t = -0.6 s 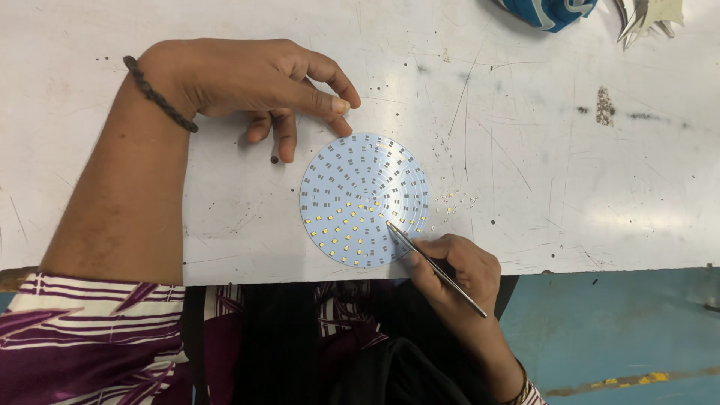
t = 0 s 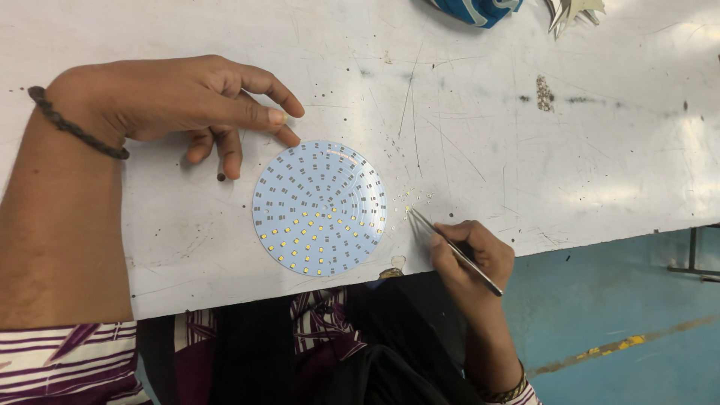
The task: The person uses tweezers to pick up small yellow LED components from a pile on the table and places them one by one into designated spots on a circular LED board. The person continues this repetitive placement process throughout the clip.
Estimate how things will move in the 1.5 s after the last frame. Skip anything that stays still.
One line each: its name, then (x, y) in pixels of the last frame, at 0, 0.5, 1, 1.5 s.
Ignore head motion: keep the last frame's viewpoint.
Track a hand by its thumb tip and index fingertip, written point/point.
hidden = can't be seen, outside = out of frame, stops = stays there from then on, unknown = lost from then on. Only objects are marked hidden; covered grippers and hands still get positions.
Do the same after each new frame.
metal tweezers: (457, 252) (433, 269) (472, 231) (433, 264)
right hand: (439, 236)/(444, 229) (414, 254)/(421, 250) (491, 235)/(479, 247) (407, 255)/(418, 251)

